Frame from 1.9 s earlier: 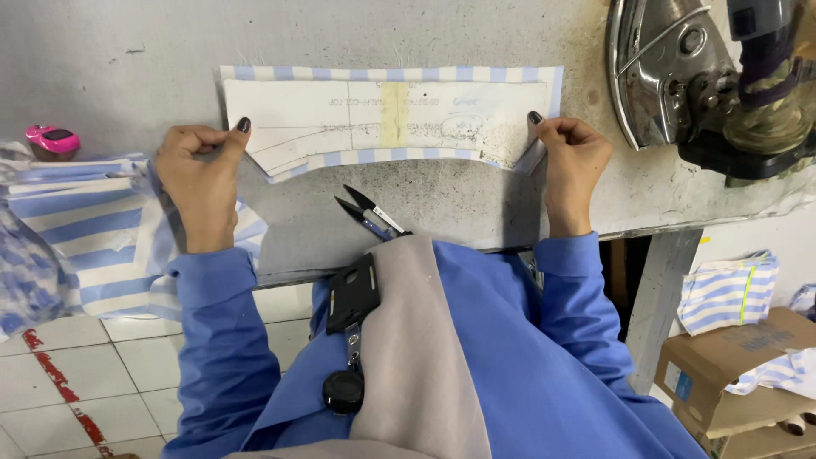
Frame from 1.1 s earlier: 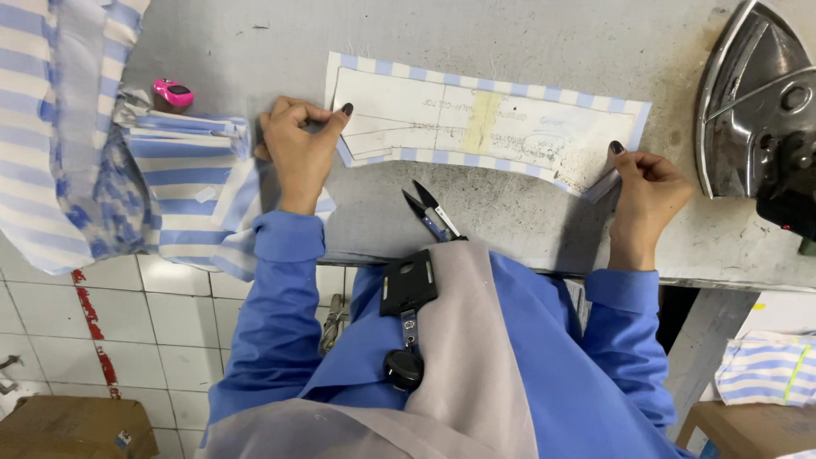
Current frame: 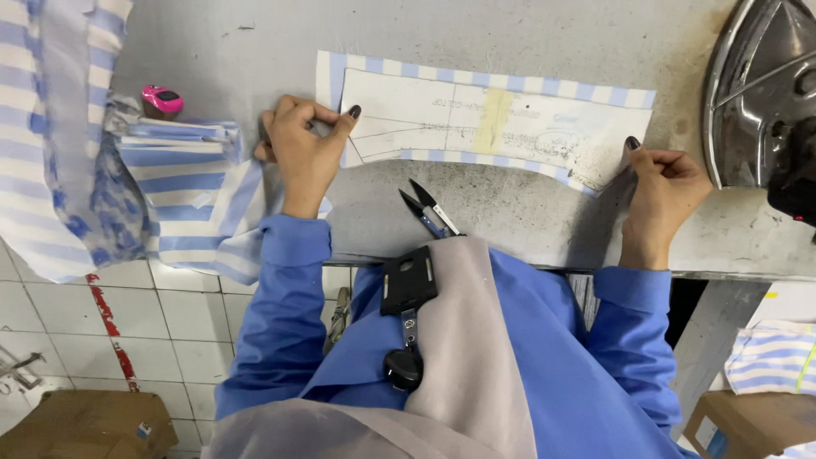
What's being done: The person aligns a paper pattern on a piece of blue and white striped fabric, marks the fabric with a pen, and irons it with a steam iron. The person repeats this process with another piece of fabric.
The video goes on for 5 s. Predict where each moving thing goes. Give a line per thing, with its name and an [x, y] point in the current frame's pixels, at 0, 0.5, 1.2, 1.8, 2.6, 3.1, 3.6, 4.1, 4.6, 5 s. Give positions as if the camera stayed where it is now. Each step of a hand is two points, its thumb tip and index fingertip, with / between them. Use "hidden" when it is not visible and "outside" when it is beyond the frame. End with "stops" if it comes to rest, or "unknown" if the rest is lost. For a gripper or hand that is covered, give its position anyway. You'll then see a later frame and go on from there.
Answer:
white paper collar pattern: [490, 122] [483, 121] [478, 120] [482, 119] [486, 119] [489, 120] [490, 120] [489, 121] [485, 122] [492, 208]
left hand: [348, 120]/[339, 125] [345, 115]/[331, 123] [347, 111]/[329, 122] [351, 113]/[329, 119] [346, 114]/[325, 114] [326, 120]/[322, 118] [358, 111]/[322, 106] [368, 106]/[327, 105] [356, 114]/[332, 118] [375, 219]/[359, 222]
right hand: [634, 149]/[644, 157] [630, 146]/[636, 153] [634, 144]/[638, 153] [654, 146]/[648, 158] [617, 147]/[633, 128] [623, 151]/[644, 132] [623, 188]/[637, 158] [614, 187]/[614, 160] [611, 155]/[646, 150] [632, 219]/[653, 219]

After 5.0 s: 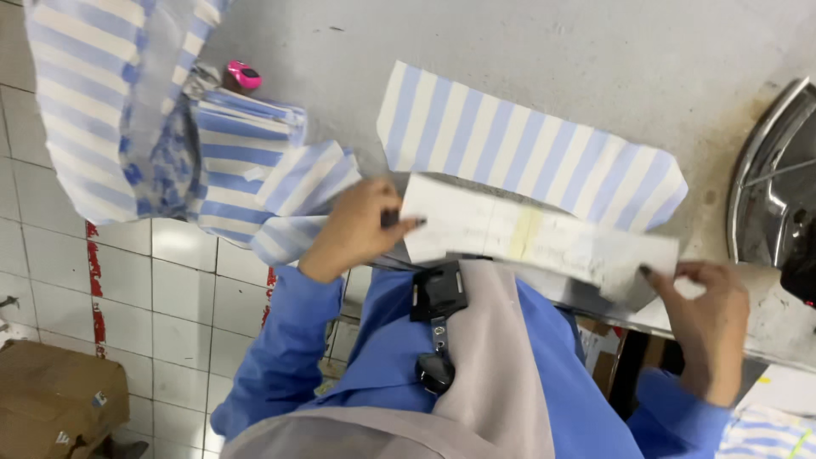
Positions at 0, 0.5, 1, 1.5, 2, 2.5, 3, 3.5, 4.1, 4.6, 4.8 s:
blue and white striped fabric piece: [523, 148] [490, 136] [272, 143] [242, 146] stops
blue and white striped fabric piece: [303, 194] [312, 197] [298, 285] [426, 321] [577, 246] [593, 129] [540, 155] [537, 143] [536, 140] [530, 142] [524, 144]
left hand: [417, 222]/[400, 222] [374, 238]/[355, 227] [273, 302]/[297, 289] [398, 273]/[424, 252] [407, 129]/[413, 169] [381, 88]/[396, 92] [400, 104]/[385, 90] [406, 72]/[398, 78] [400, 64]/[397, 66] [393, 62]/[393, 67] [392, 61]/[392, 64]
right hand: [655, 271]/[674, 275] [553, 184]/[594, 160] [271, 210]/[283, 206] [464, 331]/[462, 317] [711, 292]/[707, 260] [767, 213]/[767, 185] [655, 224]/[667, 188] [627, 210]/[664, 181] [583, 215]/[593, 175] [542, 212]/[531, 183] [610, 244]/[599, 209]

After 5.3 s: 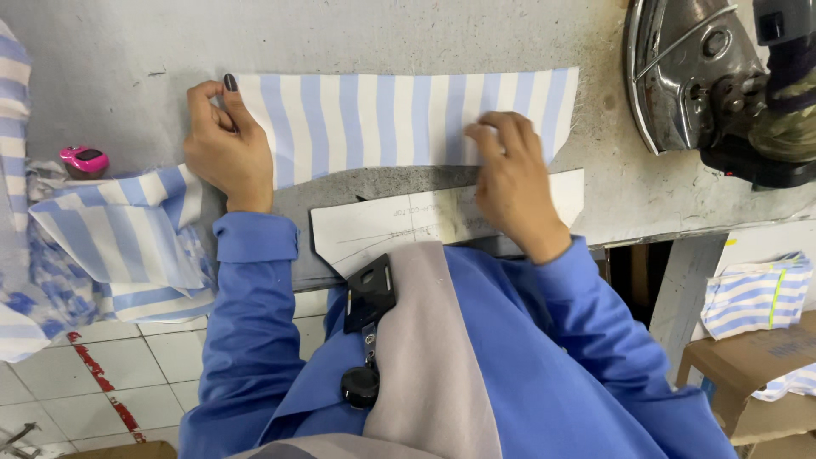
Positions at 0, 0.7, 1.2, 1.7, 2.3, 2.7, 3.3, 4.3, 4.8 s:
white paper collar pattern: [444, 217] [444, 217] [444, 217] [444, 217] [439, 219] [434, 219] [434, 219] [434, 210] [399, 104]
left hand: [224, 90]/[225, 94] [221, 94]/[223, 94] [224, 92]/[222, 93] [257, 162]/[218, 123] [322, 245]/[308, 250] [336, 165]/[305, 122] [389, 177]/[376, 127] [314, 234]/[309, 236] [256, 137]/[259, 150]
right hand: [501, 168]/[470, 134] [559, 189]/[535, 167] [572, 183]/[556, 168] [526, 176]/[569, 132] [551, 210]/[591, 186] [494, 154]/[526, 112] [526, 143]/[572, 112] [556, 217]/[571, 209] [557, 97]/[563, 93]

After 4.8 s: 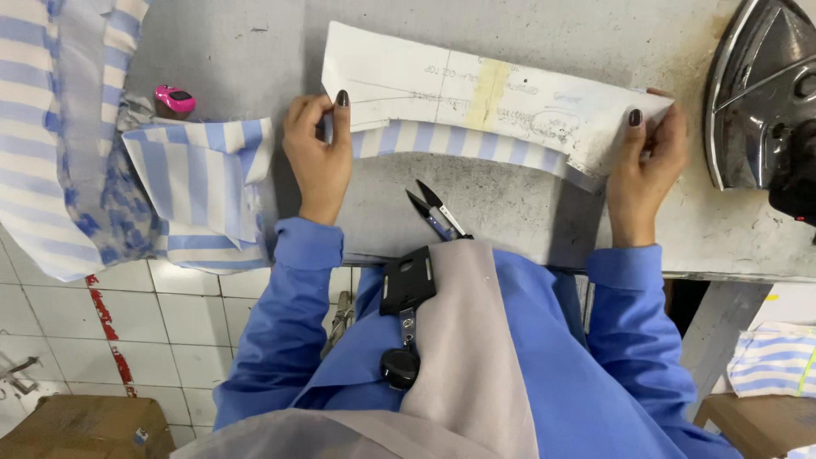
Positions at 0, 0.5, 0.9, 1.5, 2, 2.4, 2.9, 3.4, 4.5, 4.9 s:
white paper collar pattern: [487, 96] [483, 116] [487, 117] [491, 117] [484, 115] [480, 117] [479, 117] [480, 116] [478, 116] [471, 116]
left hand: [343, 105]/[342, 119] [351, 130]/[343, 143] [342, 114]/[340, 125] [346, 112]/[344, 121] [343, 109]/[336, 123] [344, 112]/[337, 125] [335, 109]/[328, 117] [335, 106]/[332, 116] [335, 108]/[329, 117] [325, 108]/[323, 113]
right hand: [642, 114]/[647, 112] [627, 128]/[633, 115] [635, 139]/[649, 126] [631, 147]/[640, 137] [625, 142]/[633, 133] [625, 147]/[633, 137] [623, 144]/[634, 133] [619, 144]/[629, 135] [590, 161]/[611, 132] [583, 163]/[604, 130]

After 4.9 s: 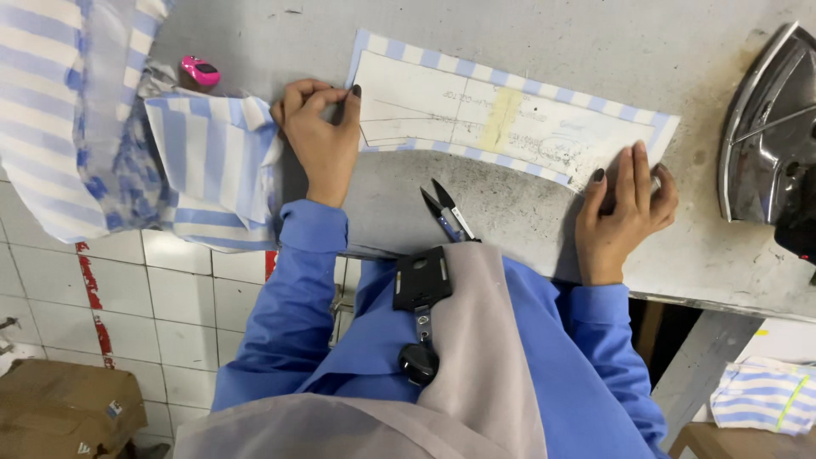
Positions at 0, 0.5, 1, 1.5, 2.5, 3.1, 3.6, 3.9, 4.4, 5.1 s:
left hand: [352, 94]/[349, 99] [353, 91]/[347, 100] [355, 91]/[346, 98] [362, 92]/[351, 97] [360, 91]/[348, 99] [361, 94]/[348, 95] [352, 83]/[351, 84] [340, 83]/[346, 80] [349, 74]/[352, 69] [378, 130]/[380, 104]
right hand: [602, 178]/[627, 147] [595, 176]/[624, 154] [599, 177]/[624, 154] [607, 179]/[631, 156] [608, 193]/[623, 172] [607, 192]/[622, 171] [611, 194]/[625, 172] [613, 195]/[625, 172] [606, 198]/[617, 175] [604, 194]/[605, 176]

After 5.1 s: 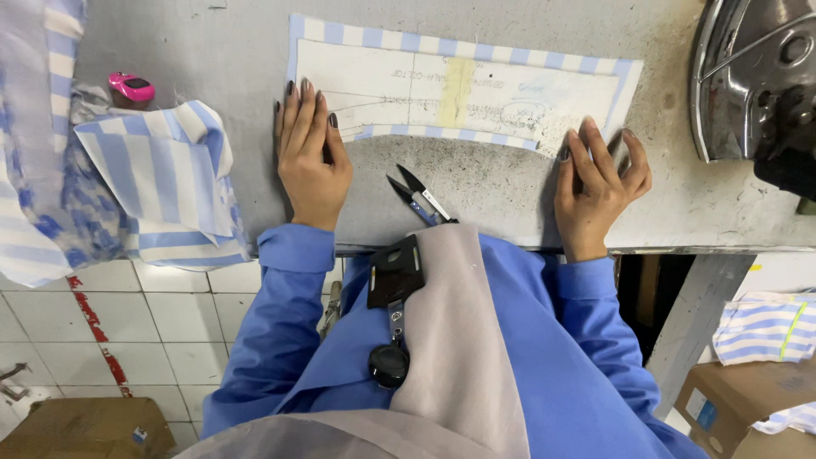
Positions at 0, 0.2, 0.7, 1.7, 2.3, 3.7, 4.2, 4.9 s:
thread snips with black blades: [420, 196] [420, 196] [420, 196] [420, 196] [420, 196] [424, 199] [595, 189] [532, 178]
left hand: [326, 122]/[323, 95] [327, 122]/[325, 97] [327, 121]/[323, 95] [295, 66]/[287, 60] [275, 93]/[279, 93] [311, 119]/[312, 99] [510, 174]/[535, 148] [515, 164]/[540, 139]
right hand: [570, 153]/[568, 135] [571, 153]/[570, 135] [573, 152]/[571, 134] [585, 130]/[626, 92] [596, 128]/[619, 98] [426, 212]/[436, 193] [599, 194]/[563, 181] [543, 176]/[511, 202]

